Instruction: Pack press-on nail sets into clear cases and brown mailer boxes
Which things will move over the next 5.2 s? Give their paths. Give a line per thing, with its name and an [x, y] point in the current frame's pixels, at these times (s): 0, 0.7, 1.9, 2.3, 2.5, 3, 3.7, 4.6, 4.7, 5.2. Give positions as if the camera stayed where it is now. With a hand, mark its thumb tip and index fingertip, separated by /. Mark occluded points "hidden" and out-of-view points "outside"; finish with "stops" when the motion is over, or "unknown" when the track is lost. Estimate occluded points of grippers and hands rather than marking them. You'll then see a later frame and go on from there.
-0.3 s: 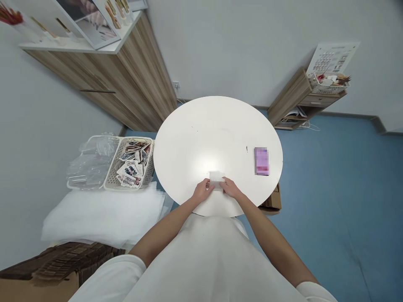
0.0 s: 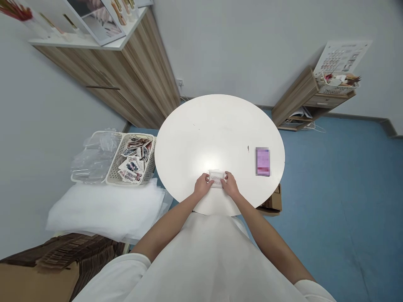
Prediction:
nail case in white foam wrap: [217, 179] [208, 175] [168, 158] stops
brown cardboard mailer box: [37, 283] [37, 283] [37, 283] [37, 283] [37, 283] [37, 283] outside outside outside outside
left hand: [213, 181]/[209, 177] [204, 185]/[201, 176] [168, 175]/[162, 165] [170, 204]/[169, 197] [150, 228]/[149, 219] outside outside outside outside outside
right hand: [223, 180]/[225, 173] [212, 185]/[214, 176] [173, 175]/[175, 163] [173, 194]/[171, 187] [156, 212]/[153, 210] [68, 280]/[50, 272] [36, 278]/[35, 270] outside outside outside

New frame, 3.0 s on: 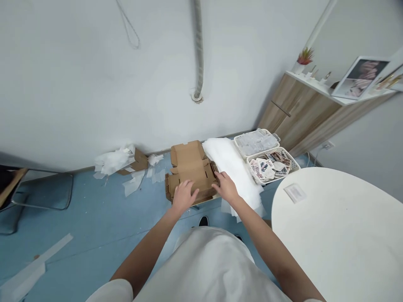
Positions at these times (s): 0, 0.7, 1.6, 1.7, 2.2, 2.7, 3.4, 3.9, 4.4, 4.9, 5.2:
brown cardboard mailer box: [190, 170] [190, 168] [183, 160] [183, 159] [194, 162] [250, 165] [351, 254] [342, 271] [345, 271] [346, 268] [344, 266]
left hand: [198, 189]/[197, 183] [193, 194]/[192, 186] [190, 187]/[192, 180] [190, 186]/[187, 173] [180, 180]/[167, 167] [223, 181]/[222, 173] [308, 226]/[304, 221] [309, 238]/[308, 232] [306, 261]/[318, 257] [312, 258]/[324, 266] [316, 259]/[341, 255]
right hand: [214, 185]/[214, 173] [215, 169]/[214, 165] [208, 161]/[207, 154] [207, 160]/[207, 153] [221, 155]/[221, 152] [286, 195]/[287, 198] outside outside outside [380, 297]/[379, 292] [374, 298]/[371, 289]

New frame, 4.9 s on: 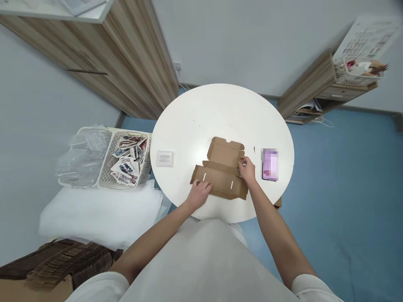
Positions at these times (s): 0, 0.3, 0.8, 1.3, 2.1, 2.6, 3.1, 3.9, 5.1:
brown cardboard mailer box: [222, 170] [221, 171] [215, 175] [211, 176] [211, 177] [209, 178] [208, 179] [220, 177] [226, 169]
left hand: [206, 193]/[214, 187] [208, 189]/[213, 170] [203, 196]/[210, 176] [185, 191]/[184, 179] [192, 188]/[192, 185] [189, 190]/[188, 184] [195, 207]/[195, 177] [209, 207]/[206, 178] [205, 195]/[200, 178]
right hand: [240, 164]/[240, 159] [239, 169]/[238, 163] [218, 202]/[223, 178] [217, 203]/[219, 180] [214, 207]/[216, 181] [210, 213]/[213, 184] [211, 209]/[218, 184] [232, 194]/[233, 191] [232, 191]/[240, 180]

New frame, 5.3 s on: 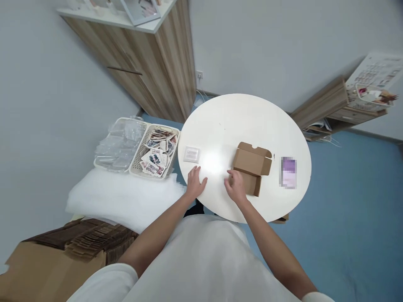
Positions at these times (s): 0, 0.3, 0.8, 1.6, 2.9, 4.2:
nail case in white foam wrap: [192, 154] [192, 155] [195, 157] [253, 170] [247, 185] hidden
brown cardboard mailer box: [250, 169] [250, 169] [250, 169] [250, 169] [248, 171] [240, 179]
left hand: [206, 178]/[201, 167] [187, 159]/[184, 152] [189, 159]/[190, 154] [247, 175]/[251, 167] [233, 162]/[231, 161] [228, 178]/[224, 168]
right hand: [227, 180]/[228, 172] [199, 161]/[204, 155] [200, 162]/[202, 156] [260, 178]/[260, 172] [274, 166]/[264, 163] [259, 184]/[255, 175]

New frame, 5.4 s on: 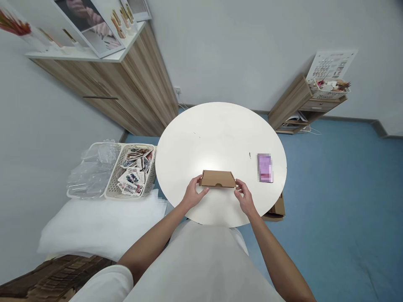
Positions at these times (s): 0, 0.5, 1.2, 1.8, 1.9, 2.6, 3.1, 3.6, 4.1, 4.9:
brown cardboard mailer box: [218, 180] [219, 179] [218, 183] [216, 190] [216, 191] [221, 196] [251, 200] [306, 221] [311, 213] hidden
left hand: [207, 189]/[202, 175] [205, 181]/[204, 171] [204, 187]/[204, 177] [201, 196]/[202, 187] [201, 197]/[203, 188] [209, 196]/[206, 189] [235, 196]/[232, 189] unknown
right hand: [235, 190]/[236, 180] [234, 182]/[235, 176] [232, 190]/[235, 179] [232, 200]/[233, 192] [231, 200]/[233, 192] [234, 201]/[240, 193] [260, 207]/[261, 194] [311, 234]/[312, 228] [304, 238]/[301, 234] [217, 200]/[214, 193]

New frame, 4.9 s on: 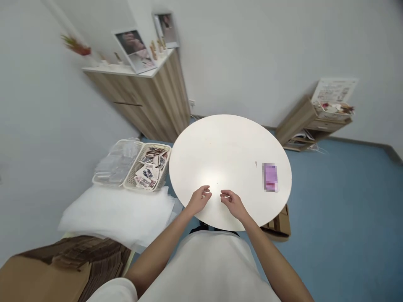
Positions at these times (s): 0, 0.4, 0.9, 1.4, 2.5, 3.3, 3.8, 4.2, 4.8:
card of press-on nails: hidden hidden [142, 182] [144, 184] [181, 177] [226, 191] [229, 188] stops
left hand: [211, 194]/[210, 188] [182, 201]/[181, 196] [142, 188]/[139, 182] [139, 186]/[144, 182] [174, 177]/[178, 175] [221, 185]/[221, 182] [223, 185]/[223, 186] [223, 185]/[222, 189] [224, 194]/[222, 185]
right hand: [223, 198]/[221, 193] [200, 195]/[197, 191] [157, 188]/[157, 184] [150, 182]/[146, 179] [185, 180]/[190, 175] [232, 199]/[233, 185] [235, 183]/[231, 180] [235, 183]/[233, 178] [237, 189]/[237, 183]

